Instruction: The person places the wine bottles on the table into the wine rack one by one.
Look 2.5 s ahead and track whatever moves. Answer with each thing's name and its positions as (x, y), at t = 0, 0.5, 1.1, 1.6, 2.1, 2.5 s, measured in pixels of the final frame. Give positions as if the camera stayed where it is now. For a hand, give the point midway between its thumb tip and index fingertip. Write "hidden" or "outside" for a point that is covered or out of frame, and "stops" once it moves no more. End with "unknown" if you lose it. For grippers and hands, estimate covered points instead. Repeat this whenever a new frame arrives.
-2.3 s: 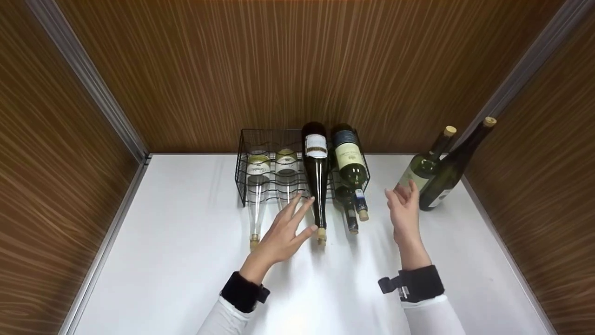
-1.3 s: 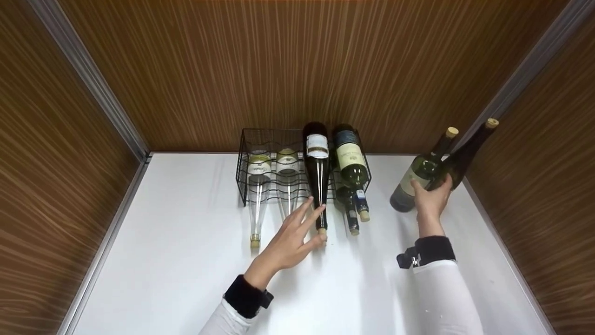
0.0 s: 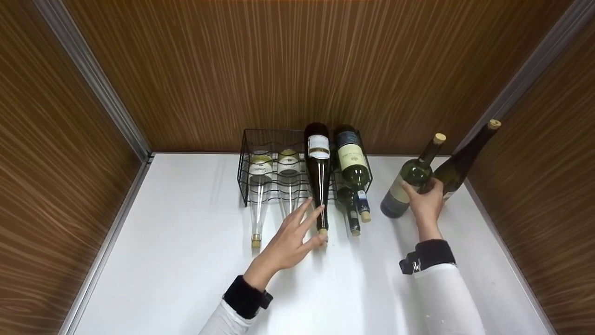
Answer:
green wine bottle with cream label: hidden (408, 179) (407, 179) (409, 176) (404, 175) (392, 175)
left hand: (328, 218) (326, 218) (323, 215) (323, 213) (322, 211) (319, 201)

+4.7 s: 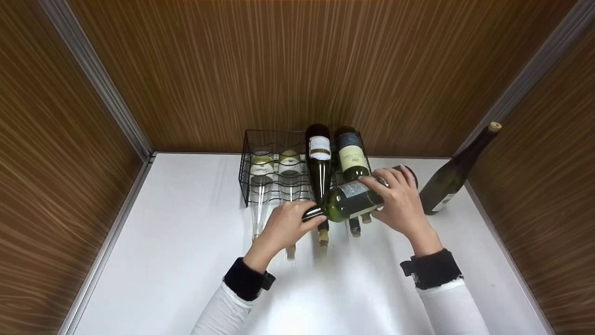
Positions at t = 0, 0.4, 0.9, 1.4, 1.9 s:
green wine bottle with cream label: (356, 197) (350, 194) (335, 187) (322, 175) (300, 165)
left hand: (327, 213) (323, 212) (311, 208) (300, 202) (288, 200)
right hand: (371, 192) (366, 189) (365, 183) (360, 183) (355, 183)

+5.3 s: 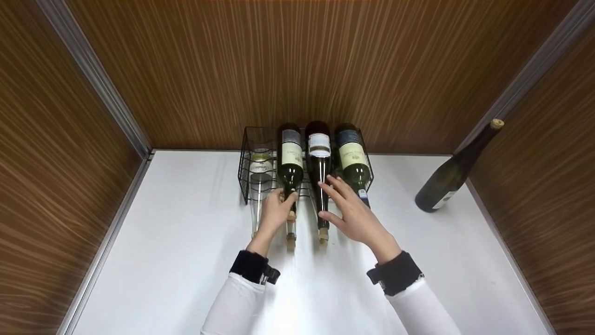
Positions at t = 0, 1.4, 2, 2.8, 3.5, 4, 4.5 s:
left hand: (297, 189) (300, 193) (293, 187) (310, 193) (332, 203) (342, 207) (348, 209)

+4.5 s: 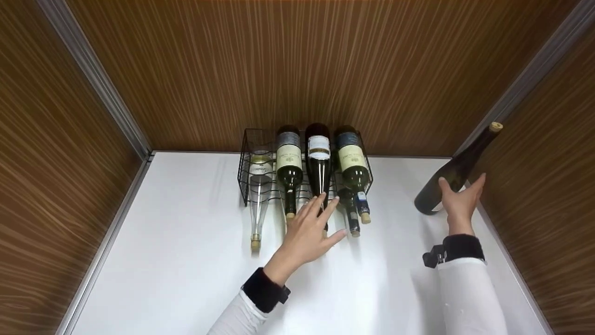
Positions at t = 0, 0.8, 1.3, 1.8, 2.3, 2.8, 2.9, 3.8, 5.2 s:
tall dark wine bottle with white label: (453, 173) (446, 173) (439, 177) (432, 183) (426, 187) (423, 189) (419, 188) (393, 192) (382, 186)
left hand: (347, 211) (346, 211) (347, 212) (354, 217) (356, 219) (347, 213) (347, 212) (336, 197) (344, 203)
right hand: (468, 173) (462, 166) (454, 170) (442, 176) (430, 182) (424, 183) (420, 183) (387, 188) (364, 193)

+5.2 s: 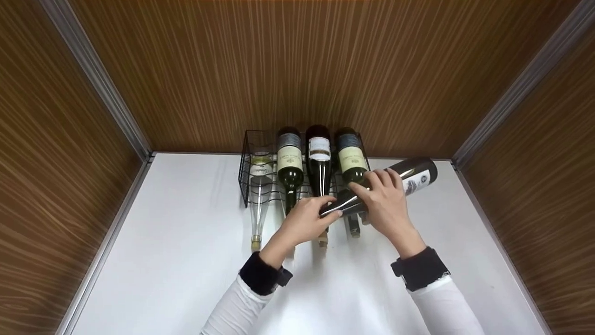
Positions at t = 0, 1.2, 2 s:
tall dark wine bottle with white label: (383, 186) (354, 175) (324, 162)
left hand: (345, 204) (324, 199) (297, 194)
right hand: (365, 194) (345, 187) (345, 184)

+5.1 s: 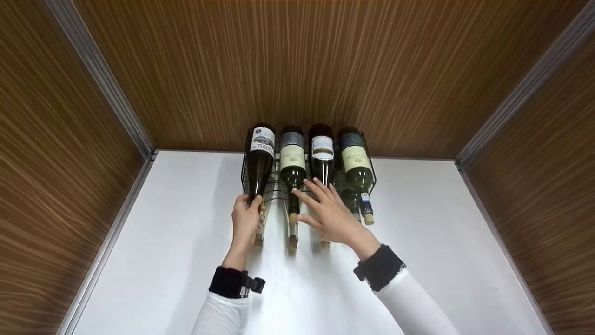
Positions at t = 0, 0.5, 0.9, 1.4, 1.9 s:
right hand: (301, 201) (301, 202) (301, 203) (303, 202) (317, 198)

